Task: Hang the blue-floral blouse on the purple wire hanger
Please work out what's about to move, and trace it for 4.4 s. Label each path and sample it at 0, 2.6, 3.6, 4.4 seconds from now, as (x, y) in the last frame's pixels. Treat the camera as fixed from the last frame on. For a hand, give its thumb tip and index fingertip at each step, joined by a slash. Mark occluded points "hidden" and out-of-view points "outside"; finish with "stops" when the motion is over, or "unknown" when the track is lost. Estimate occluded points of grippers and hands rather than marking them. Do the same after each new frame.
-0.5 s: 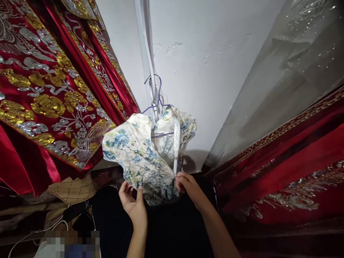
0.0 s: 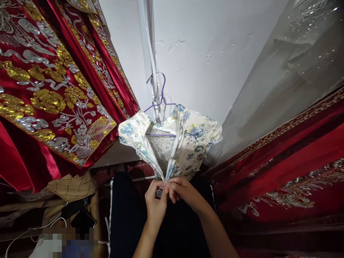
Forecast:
blue-floral blouse: (169, 147) (154, 158) (160, 178) (167, 164)
left hand: (167, 187)/(167, 187) (117, 162)/(119, 163) (151, 190)/(151, 197) (120, 148)/(127, 149)
right hand: (167, 187)/(166, 196) (165, 179)/(164, 188) (164, 151)/(160, 142) (190, 142)/(194, 145)

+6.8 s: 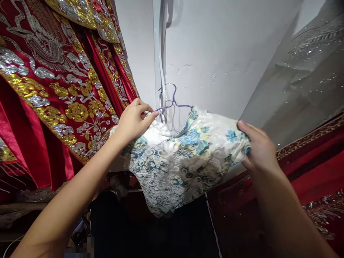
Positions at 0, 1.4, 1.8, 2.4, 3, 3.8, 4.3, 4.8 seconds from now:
blue-floral blouse: (177, 158) (91, 213) (150, 160) (154, 166) (154, 165) (164, 157) (164, 157) (159, 155)
purple wire hanger: (175, 115) (114, 157) (159, 112) (162, 127) stops
left hand: (157, 113)/(153, 115) (135, 127)/(139, 124) (113, 164)/(132, 157) (152, 189)/(146, 177) (142, 187)/(129, 181) (168, 193)/(169, 197) (165, 134)/(167, 134) (117, 154)/(118, 154)
right hand: (235, 121)/(233, 127) (156, 159)/(152, 135) (183, 127)/(186, 107) (171, 191)/(169, 192) (167, 189)/(171, 201) (168, 130)/(165, 137) (168, 136)/(165, 142) (167, 167)/(167, 176)

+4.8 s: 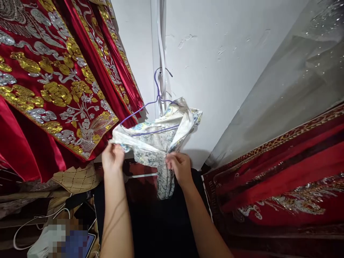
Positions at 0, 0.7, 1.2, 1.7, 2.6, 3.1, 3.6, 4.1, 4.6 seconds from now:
blue-floral blouse: (159, 143) (167, 165) (159, 168) (159, 165) (180, 149) (176, 142) (169, 160) (89, 213) (149, 139)
purple wire hanger: (157, 113) (157, 113) (157, 113) (157, 113) (161, 108) (151, 99) (126, 120) (117, 153) (167, 102)
left hand: (115, 143)/(115, 144) (151, 160)/(154, 162) (151, 171)/(149, 177) (132, 153)/(133, 154) (126, 114)/(124, 116) (130, 103)/(128, 106) (122, 99)/(124, 120) (149, 122)/(150, 125) unknown
right hand: (168, 155)/(168, 164) (170, 161)/(161, 168) (167, 141)/(163, 135) (181, 135)/(189, 140) unknown

